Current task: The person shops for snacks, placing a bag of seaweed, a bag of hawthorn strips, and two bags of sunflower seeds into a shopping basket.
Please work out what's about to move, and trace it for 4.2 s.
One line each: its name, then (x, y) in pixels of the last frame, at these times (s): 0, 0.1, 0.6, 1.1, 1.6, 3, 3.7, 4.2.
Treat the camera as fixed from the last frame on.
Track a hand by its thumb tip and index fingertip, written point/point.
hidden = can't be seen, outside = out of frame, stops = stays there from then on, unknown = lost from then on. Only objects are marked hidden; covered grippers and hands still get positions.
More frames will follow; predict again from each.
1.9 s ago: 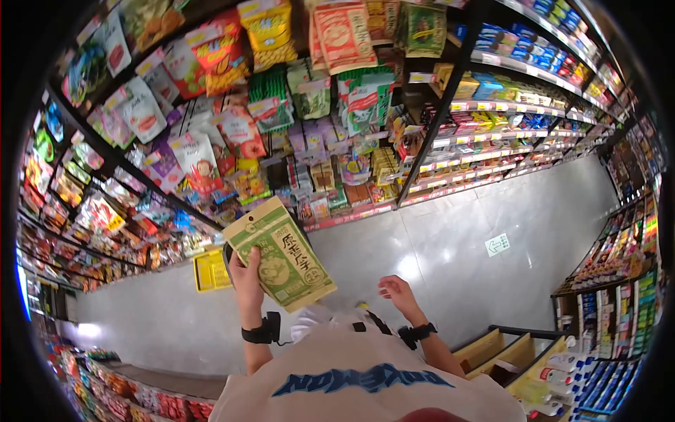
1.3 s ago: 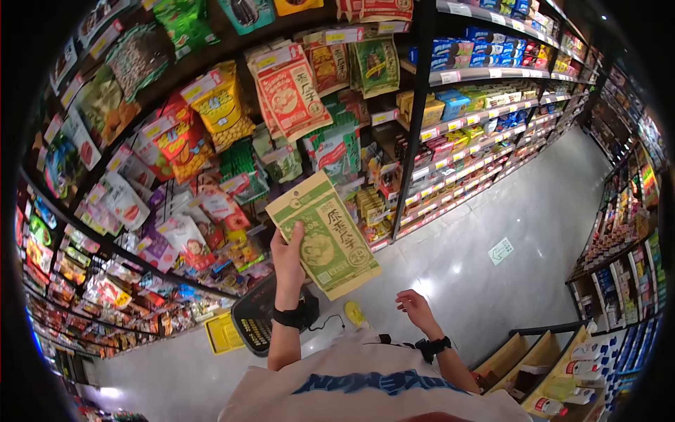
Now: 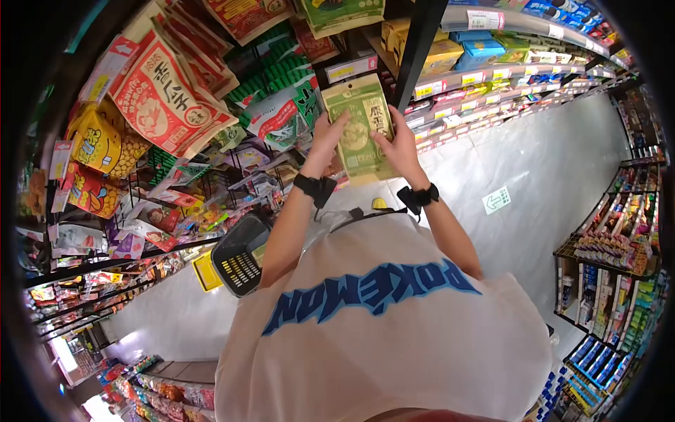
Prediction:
green sunflower seed bag: (361, 129) (358, 121) (359, 111) (359, 108) (358, 111) (365, 120) (357, 117) (363, 99)
left hand: (349, 112)/(346, 110) (347, 105)/(343, 102) (348, 102)/(341, 94) (346, 98)/(340, 90) (344, 94)/(337, 89) (337, 82)/(327, 79) (334, 76)/(331, 76) (335, 90)/(330, 84)
right hand: (375, 134)/(390, 108) (374, 127)/(389, 102) (377, 118)/(391, 93) (376, 115)/(390, 89) (389, 104)/(389, 87) (398, 116)/(397, 95) (385, 105)/(383, 88) (389, 103)/(391, 85)

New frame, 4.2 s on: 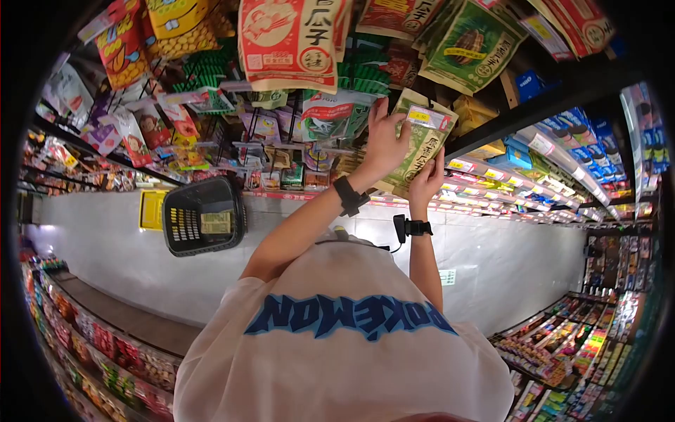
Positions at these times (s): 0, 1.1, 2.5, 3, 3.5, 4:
green sunflower seed bag: (419, 145) (411, 133) (435, 167) (435, 138) (426, 145) (440, 145)
left hand: (408, 125)/(405, 117) (405, 128)/(405, 118) (436, 114)/(433, 123) (427, 65)/(428, 77) (430, 84)/(427, 79) (457, 88)/(451, 85)
right hand: (432, 160)/(443, 147) (419, 156)/(438, 137) (466, 198)/(481, 174) (469, 186)/(450, 176) (450, 194)/(439, 185) (464, 192)/(451, 182)

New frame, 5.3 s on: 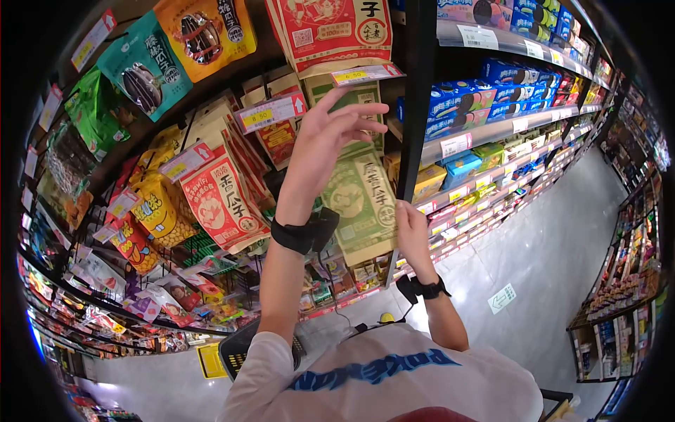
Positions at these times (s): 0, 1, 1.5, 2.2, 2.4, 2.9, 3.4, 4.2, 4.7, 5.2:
green sunflower seed bag: (359, 200) (351, 143) (344, 133) (345, 136) (340, 133) (340, 130) (340, 130) (340, 130) hidden hidden
left hand: (355, 109)/(359, 84) (321, 81)/(355, 78) (323, 82)/(355, 78) (324, 86)/(355, 79) (322, 86)/(353, 79) (318, 100)/(341, 92) (288, 316)/(305, 309) (227, 407)/(231, 403) (247, 381)/(242, 379) (251, 380)/(250, 380)
right hand: (401, 203)/(392, 204) (394, 160)/(382, 161) (346, 170)/(369, 152) (362, 168)/(371, 151) (359, 170)/(371, 148) (357, 174)/(373, 136) (369, 183)/(378, 160) (278, 348)/(276, 345) (261, 348)/(264, 348) (278, 353)/(280, 353)

